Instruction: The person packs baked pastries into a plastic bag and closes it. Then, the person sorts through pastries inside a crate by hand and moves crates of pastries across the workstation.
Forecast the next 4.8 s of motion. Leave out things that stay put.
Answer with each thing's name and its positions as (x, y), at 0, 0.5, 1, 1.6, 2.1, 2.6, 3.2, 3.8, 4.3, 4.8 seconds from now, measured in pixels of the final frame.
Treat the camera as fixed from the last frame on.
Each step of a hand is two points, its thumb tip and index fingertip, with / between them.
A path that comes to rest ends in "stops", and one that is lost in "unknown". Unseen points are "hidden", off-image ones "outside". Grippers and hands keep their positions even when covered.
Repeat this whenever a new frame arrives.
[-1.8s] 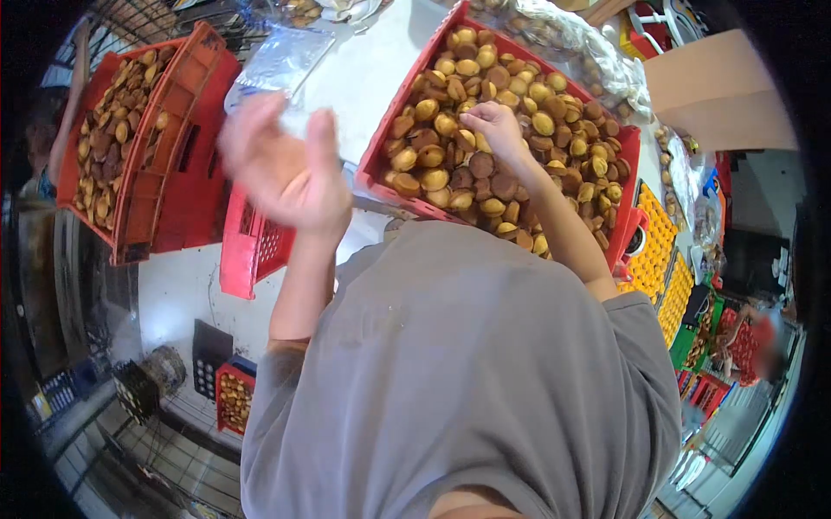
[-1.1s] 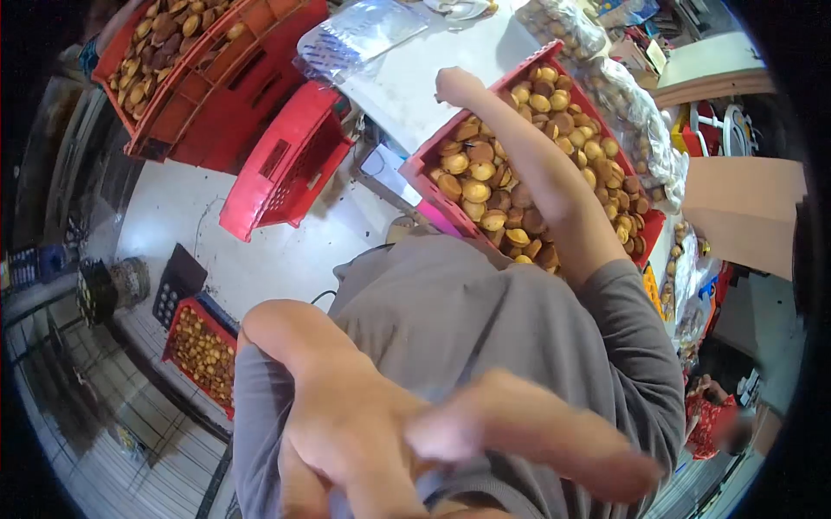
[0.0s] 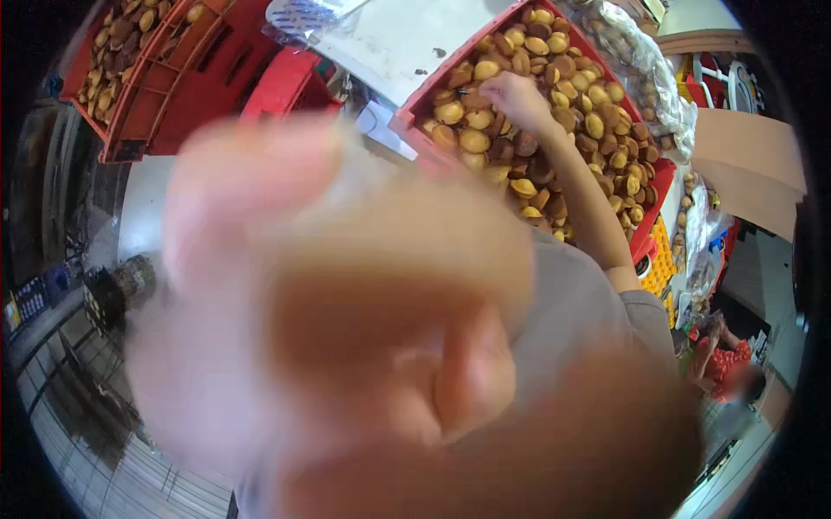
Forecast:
brown pastry scrap: hidden hidden (465, 109) (437, 86) (416, 70) stops
left hand: (499, 322)/(586, 332) (312, 138)/(305, 129) (330, 170)/(320, 157) (332, 186)/(327, 175) (330, 229)/(329, 230) (326, 211)/(325, 206) (326, 211)/(326, 206) (324, 215)/(324, 211) stops
right hand: (483, 90)/(483, 86) (470, 96)/(471, 93) (466, 118)/(466, 114) (420, 46)/(423, 45) (557, 53)/(553, 49) (537, 51)/(530, 47) (551, 81)/(544, 78) (543, 82)/(541, 79) (444, 24)/(446, 21) (442, 23)/(454, 22)

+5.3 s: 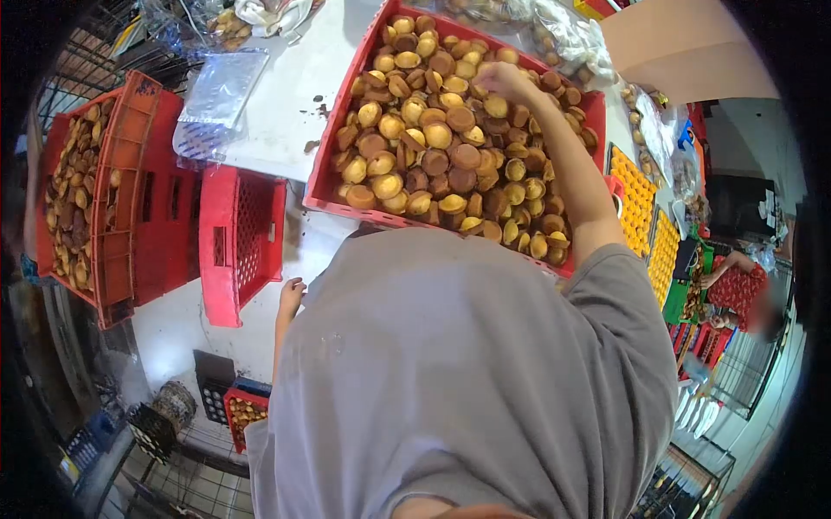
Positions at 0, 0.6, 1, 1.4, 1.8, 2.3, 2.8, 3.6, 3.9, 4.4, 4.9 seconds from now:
left hand: (302, 285)/(300, 277) (304, 286)/(303, 279) (306, 287)/(304, 281) (308, 285)/(305, 279) (308, 287)/(306, 281) (309, 288)/(306, 281) (308, 293)/(305, 287) (312, 311)/(311, 306) (308, 299)/(305, 295) (274, 159)/(269, 145) (341, 140)/(325, 116)
right hand: (480, 86)/(477, 83) (465, 100)/(478, 92) (466, 101)/(476, 95) (464, 96)/(475, 92) (466, 97)/(476, 94) (466, 97)/(476, 96) (458, 57)/(456, 58) (312, 100)/(308, 91) (304, 93)/(305, 90) (321, 113)/(271, 108) (443, 182)/(420, 152)

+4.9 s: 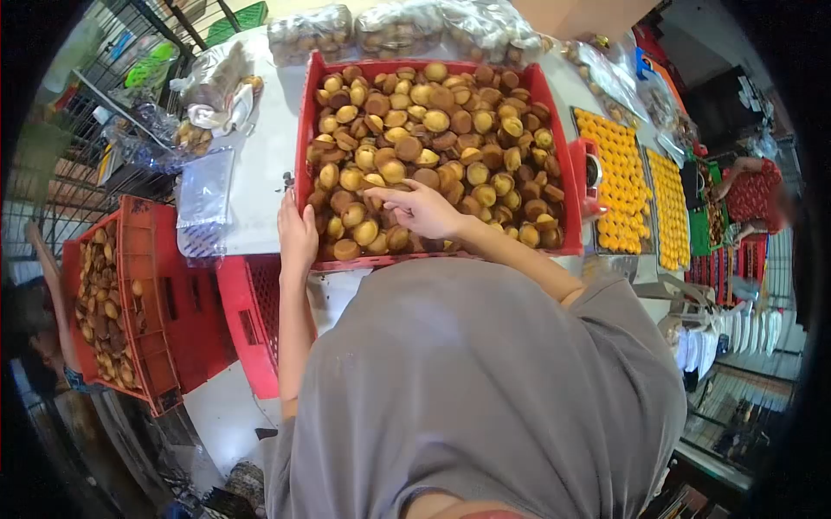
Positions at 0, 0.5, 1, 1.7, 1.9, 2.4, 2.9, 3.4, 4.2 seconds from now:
right hand: (402, 212)/(370, 193) (379, 262)/(365, 256) (455, 152)/(446, 150) (431, 168)/(423, 153) (429, 160)/(405, 142) (427, 159)/(396, 148) (403, 149)/(369, 139) (420, 144)/(410, 147) (435, 148)/(431, 146)

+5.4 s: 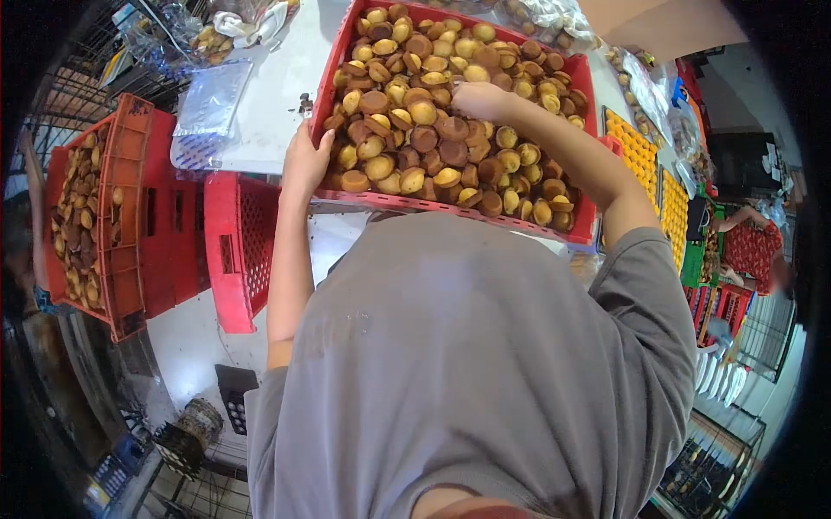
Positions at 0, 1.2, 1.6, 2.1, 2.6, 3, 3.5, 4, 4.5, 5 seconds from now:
right hand: (464, 107)/(463, 108) (470, 45)/(461, 42) (291, 65)/(291, 69) (390, 23)/(391, 19) (463, 91)/(459, 80) (387, 59)/(389, 57) (291, 99)/(289, 100) (373, 74)/(381, 62) (449, 43)/(446, 34) (370, 109)/(365, 89)

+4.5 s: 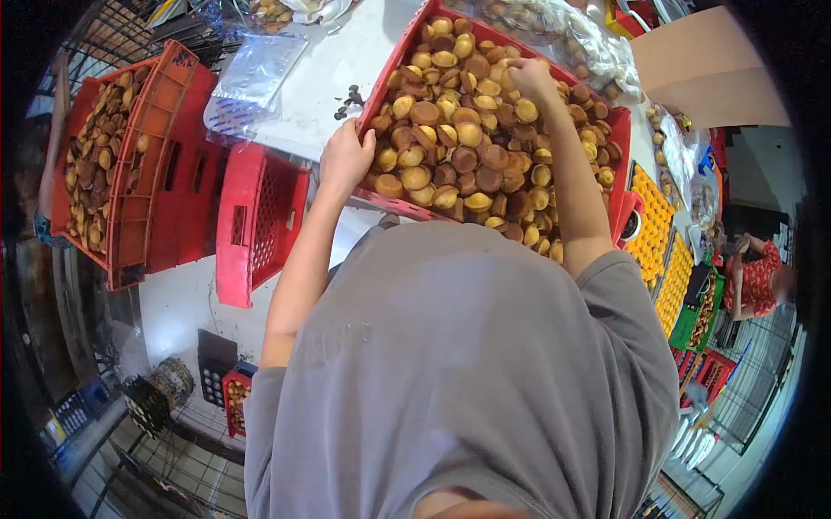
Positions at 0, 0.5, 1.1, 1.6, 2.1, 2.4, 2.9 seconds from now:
small round golden pastry: hidden hidden (409, 155) (400, 148) (446, 138) (501, 115) hidden
right hand: (508, 72)/(507, 62) (422, 119)/(419, 98) (442, 103)/(446, 83) (401, 164)/(398, 139) (446, 148)/(452, 132) (488, 127)/(499, 107) (446, 129)/(449, 124)

